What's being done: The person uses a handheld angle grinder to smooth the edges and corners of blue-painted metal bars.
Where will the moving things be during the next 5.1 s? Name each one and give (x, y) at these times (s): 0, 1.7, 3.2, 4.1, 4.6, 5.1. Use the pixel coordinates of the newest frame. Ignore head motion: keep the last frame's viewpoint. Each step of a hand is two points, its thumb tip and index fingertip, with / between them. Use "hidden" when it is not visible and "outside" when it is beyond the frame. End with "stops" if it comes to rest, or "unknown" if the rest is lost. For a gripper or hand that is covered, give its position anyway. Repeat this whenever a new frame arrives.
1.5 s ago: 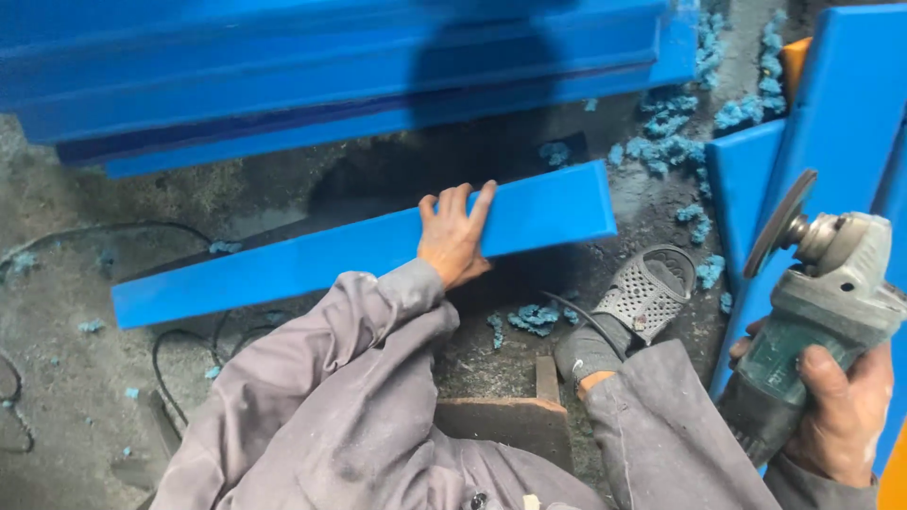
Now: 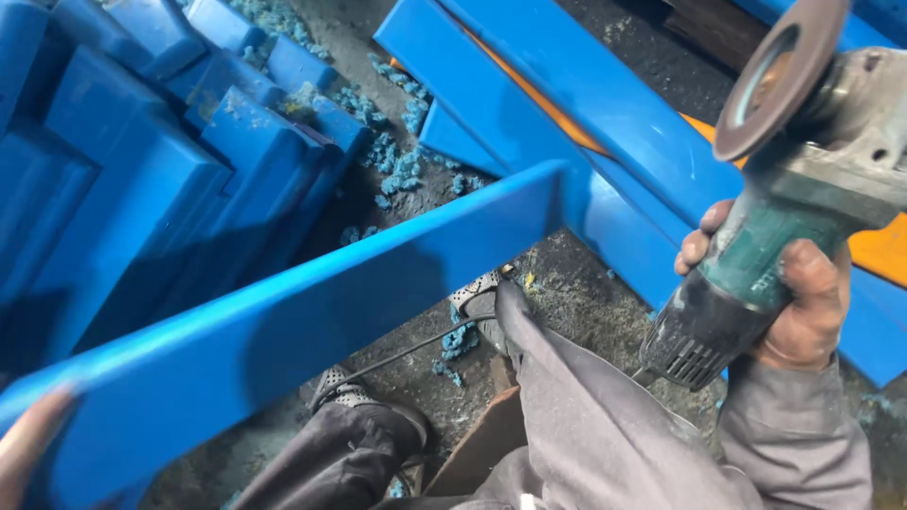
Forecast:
angle grinder with green disc: (779, 213) (508, 192) (558, 206) (397, 304) (435, 211) (506, 146)
long blue metal bar: (283, 326) (624, 213) stops
long blue metal bar: hidden outside (355, 328) (355, 318) (356, 300) (354, 307)
left hand: (135, 456)/(149, 364) outside (353, 371)/(339, 321) (340, 365)/(326, 343) (339, 352)/(325, 337) (342, 350)/(326, 328)
right hand: (796, 259)/(740, 221) (519, 244)/(516, 186) (536, 239)/(566, 176) (437, 339)/(408, 266) (453, 261)/(465, 201) (490, 201)/(533, 141)

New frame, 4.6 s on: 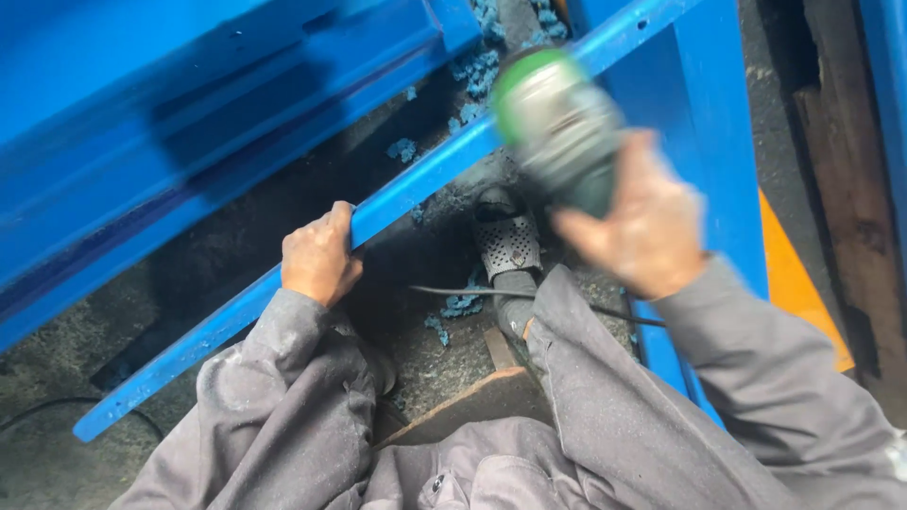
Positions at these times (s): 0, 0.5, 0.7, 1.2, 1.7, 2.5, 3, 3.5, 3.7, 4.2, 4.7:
angle grinder with green disc: (574, 149) (704, 119) (556, 176) (809, 69) (819, 59) (829, 66) (830, 64) (769, 110) (709, 142) (554, 151) (280, 336)
long blue metal bar: (397, 198) (392, 205) (407, 192) (420, 183) (415, 184) (405, 198) (404, 191) (355, 232) (366, 209) (340, 225) (338, 229)
left hand: (355, 245)/(348, 223) (361, 245)/(354, 213) (366, 241)/(362, 205) (371, 236)/(369, 202) (373, 236)/(370, 201) (373, 239)/(368, 206) (367, 237)/(357, 205) (264, 321)/(242, 305) (294, 284)/(270, 271) (195, 388)/(188, 379) (193, 367)/(182, 360)
right hand: (560, 210)/(617, 154) (646, 168)/(737, 129) (561, 238)/(609, 161) (737, 109)/(864, 47) (755, 108)/(869, 71) (773, 91)/(897, 36) (786, 77)/(886, 46) (719, 149)/(818, 98) (669, 189)/(759, 117) (527, 191)/(591, 122) (302, 373)/(309, 327)

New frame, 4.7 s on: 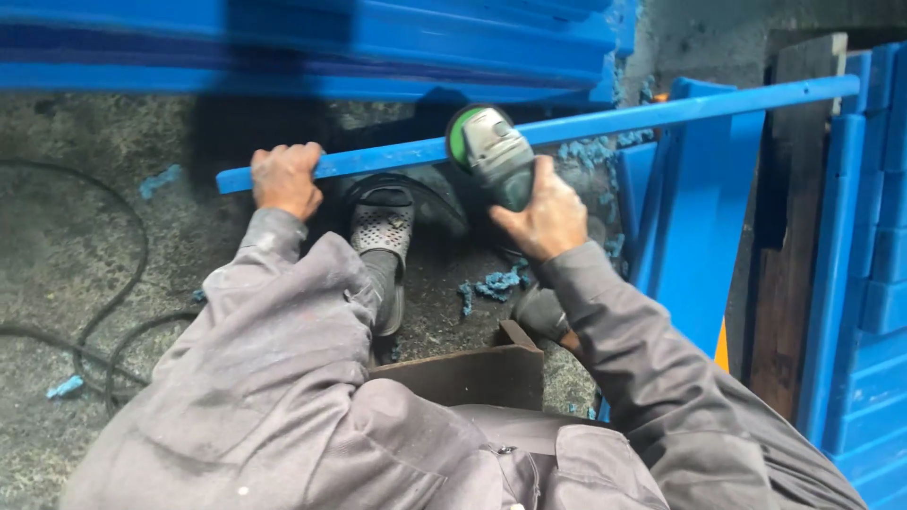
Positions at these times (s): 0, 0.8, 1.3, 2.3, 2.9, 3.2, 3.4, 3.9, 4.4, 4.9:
angle grinder with green disc: (505, 167) (632, 156) (456, 176) (565, 138) (697, 132) (692, 145) (662, 126) (700, 127) (628, 156) (563, 167)
long blue metal bar: (546, 132) (537, 128) (557, 121) (556, 99) (547, 111) (566, 109) (553, 111) (561, 148) (568, 120) (532, 100)
left hand: (310, 180)/(314, 164) (305, 176)/(313, 157) (301, 170)/(311, 151) (297, 174)/(299, 131) (304, 169)/(317, 132) (329, 181)/(325, 133) (342, 186)/(335, 138) (335, 206)/(319, 165) (297, 185)/(298, 158) (303, 198)/(279, 178)
right hand: (495, 209)/(537, 171) (596, 186)/(651, 172) (449, 219)/(490, 175) (537, 174)/(594, 152) (646, 158)/(711, 150) (681, 137)/(719, 132) (671, 121)/(651, 120) (733, 114)/(668, 110) (606, 182)/(616, 155) (541, 209)/(578, 156)

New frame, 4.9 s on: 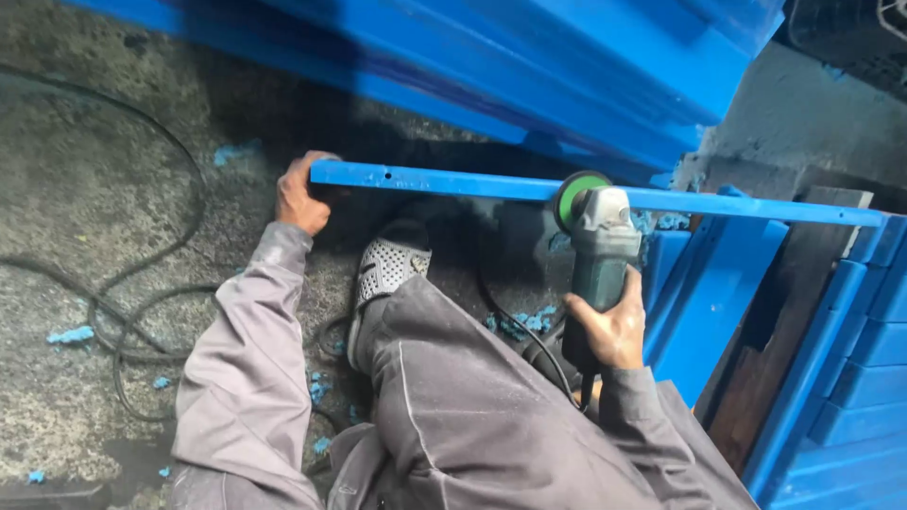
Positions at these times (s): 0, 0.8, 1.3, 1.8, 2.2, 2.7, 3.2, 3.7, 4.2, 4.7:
angle grinder with green disc: (601, 269) (386, 223) (448, 249) (398, 234) (480, 246) (500, 260) (508, 262) (457, 239) (534, 265) (356, 212)
long blue metal bar: (595, 195) (549, 219) (534, 234) (537, 230) (533, 212) (532, 212) (548, 228) (546, 220) stops
left hand: (348, 189)/(334, 162) (338, 179)/(334, 154) (344, 182)/(338, 157) (336, 185)/(330, 157) (328, 175)/(323, 153) (323, 176)/(322, 155) (342, 190)/(321, 151) (298, 186)/(311, 151) (302, 184)/(308, 149) (313, 174)/(312, 145)
right hand: (567, 298)/(616, 264) (394, 286)/(415, 213) (434, 303)/(473, 243) (400, 298)/(432, 230) (463, 303)/(506, 247) (481, 315)/(521, 261) (480, 318)/(523, 269) (444, 299)/(487, 243) (506, 313)/(555, 267) (371, 280)/(393, 203)

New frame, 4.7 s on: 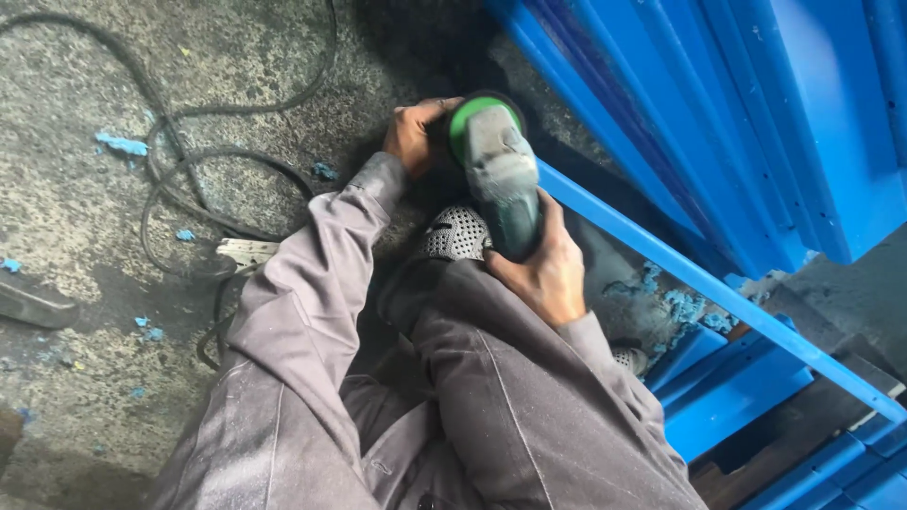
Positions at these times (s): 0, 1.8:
angle grinder with green disc: (503, 184) outside
long blue metal bar: (666, 258) (725, 451)
left hand: (451, 130)/(466, 102) (639, 367)/(719, 347)
right hand: (491, 257)/(543, 189) outside

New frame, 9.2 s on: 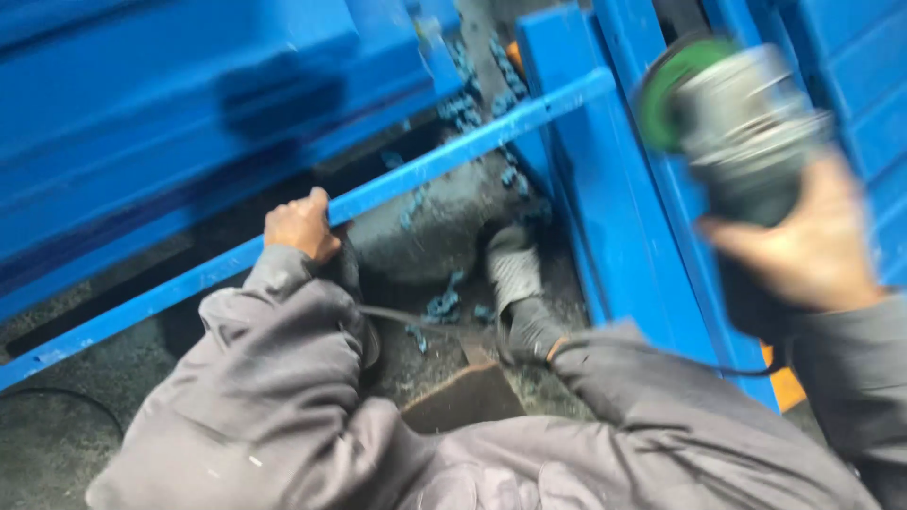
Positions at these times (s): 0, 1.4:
long blue metal bar: (319, 220) (351, 192)

